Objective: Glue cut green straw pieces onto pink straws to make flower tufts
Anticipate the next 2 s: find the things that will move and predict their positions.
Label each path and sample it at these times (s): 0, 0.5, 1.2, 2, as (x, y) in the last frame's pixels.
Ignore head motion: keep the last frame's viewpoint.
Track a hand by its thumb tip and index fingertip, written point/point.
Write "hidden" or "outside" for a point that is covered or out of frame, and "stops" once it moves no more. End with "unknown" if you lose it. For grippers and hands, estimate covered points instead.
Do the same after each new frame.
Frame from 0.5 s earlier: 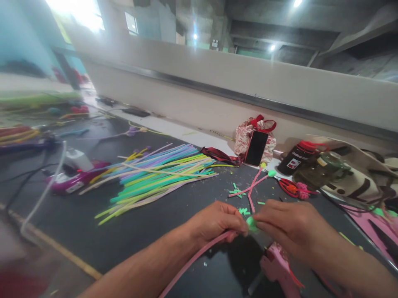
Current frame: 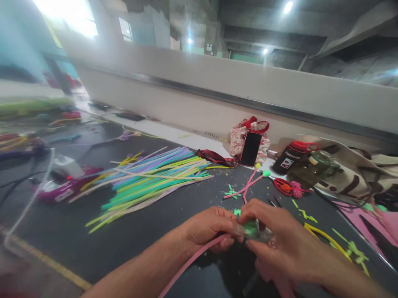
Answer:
left hand: (242, 234)/(240, 239) (243, 229)/(236, 230) (249, 225)/(240, 231) (244, 232)/(239, 232)
right hand: (256, 243)/(242, 234) (254, 233)/(244, 230) (261, 221)/(256, 223) (265, 227)/(253, 228)

